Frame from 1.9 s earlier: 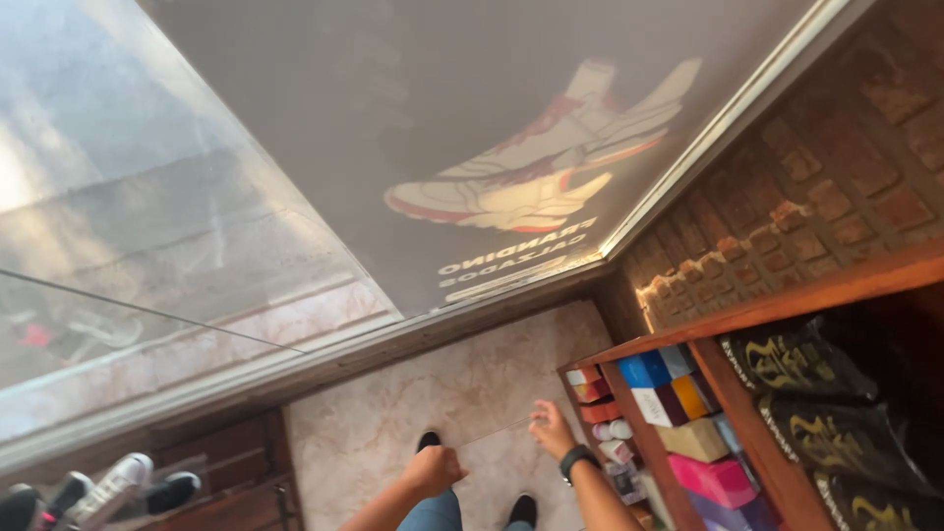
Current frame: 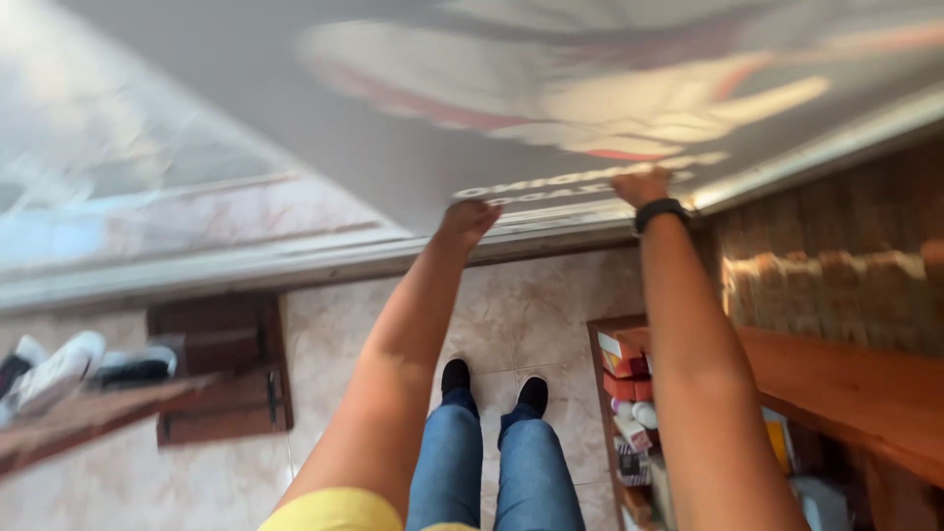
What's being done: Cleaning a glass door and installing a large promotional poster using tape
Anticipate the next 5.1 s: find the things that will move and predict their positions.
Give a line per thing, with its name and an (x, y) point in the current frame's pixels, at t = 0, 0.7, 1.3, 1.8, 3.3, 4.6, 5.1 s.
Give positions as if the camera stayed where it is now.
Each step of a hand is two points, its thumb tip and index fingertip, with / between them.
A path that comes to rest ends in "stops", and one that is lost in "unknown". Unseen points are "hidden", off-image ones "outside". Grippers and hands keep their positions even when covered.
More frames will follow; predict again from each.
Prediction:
left hand: (505, 213)/(498, 206) (444, 176)/(443, 174) (453, 241)/(463, 236) (405, 234)/(408, 230) (339, 185)/(341, 176) (311, 161)/(319, 163) (337, 158)/(344, 171)
right hand: (603, 178)/(625, 160) (512, 167)/(619, 95) (540, 148)/(619, 124) (528, 162)/(592, 140) (476, 151)/(568, 89) (531, 177)/(548, 98) (525, 181)/(550, 97)

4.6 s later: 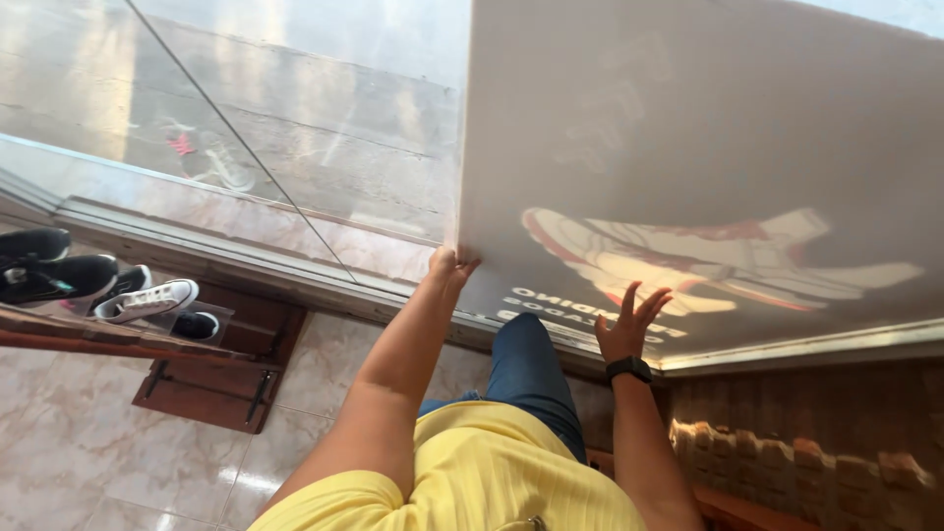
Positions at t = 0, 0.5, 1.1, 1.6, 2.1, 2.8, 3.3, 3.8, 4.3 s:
left hand: (457, 247)/(454, 248) (476, 253)/(469, 261) (476, 241)/(469, 233) (468, 201)/(463, 203) (464, 215)/(464, 218) (459, 165)/(439, 190) (420, 133)/(434, 149) (413, 66)/(440, 78) outside/(431, 17)
right hand: (604, 318)/(639, 278) (602, 319)/(642, 279) (588, 316)/(638, 277) (578, 291)/(552, 278) (601, 240)/(566, 232) (580, 206)/(545, 190) (584, 204)/(549, 190) stops

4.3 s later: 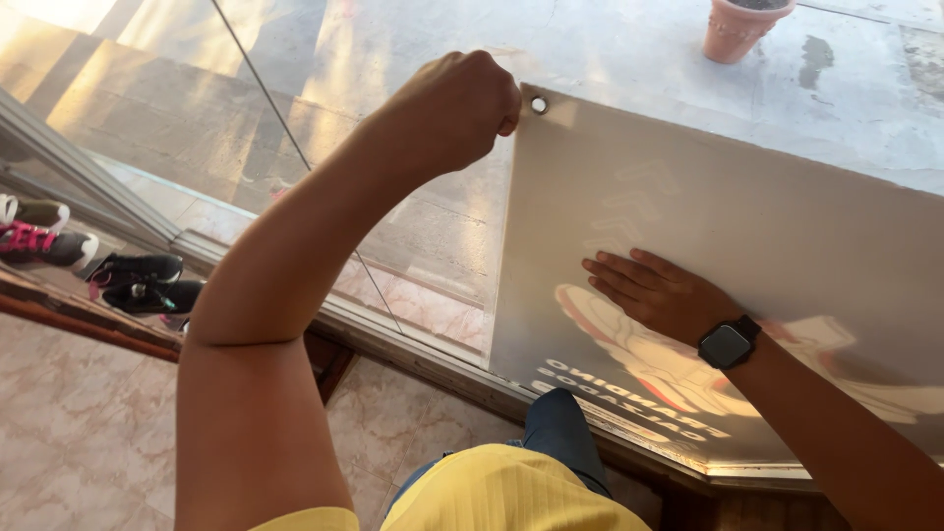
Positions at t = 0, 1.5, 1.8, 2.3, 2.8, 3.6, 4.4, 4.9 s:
left hand: (463, 118)/(497, 140) (650, 278)/(702, 246) (729, 277)/(784, 247) outside outside outside outside outside
right hand: (625, 290)/(587, 275) (823, 343)/outside outside outside outside outside outside outside

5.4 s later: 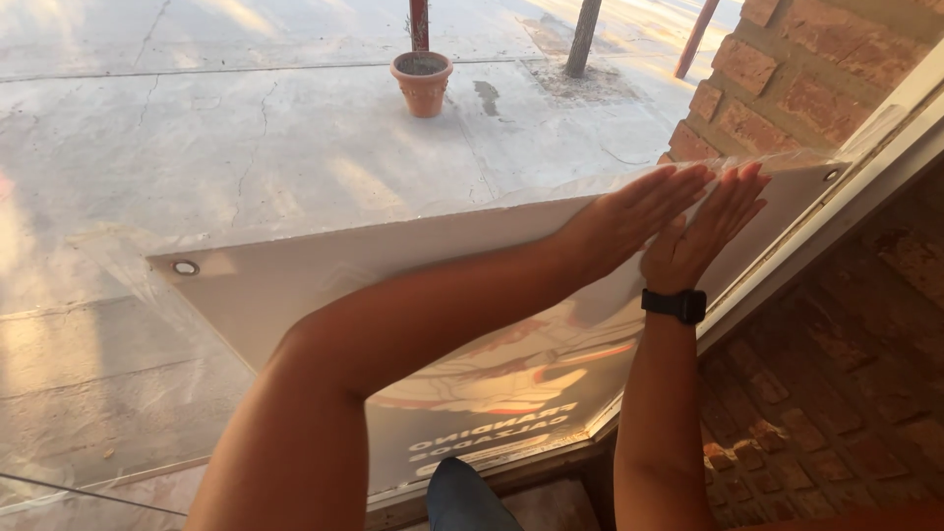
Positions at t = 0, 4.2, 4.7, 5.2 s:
left hand: (654, 236)/(696, 189) (261, 394)/(169, 350) (253, 405)/(186, 364) outside

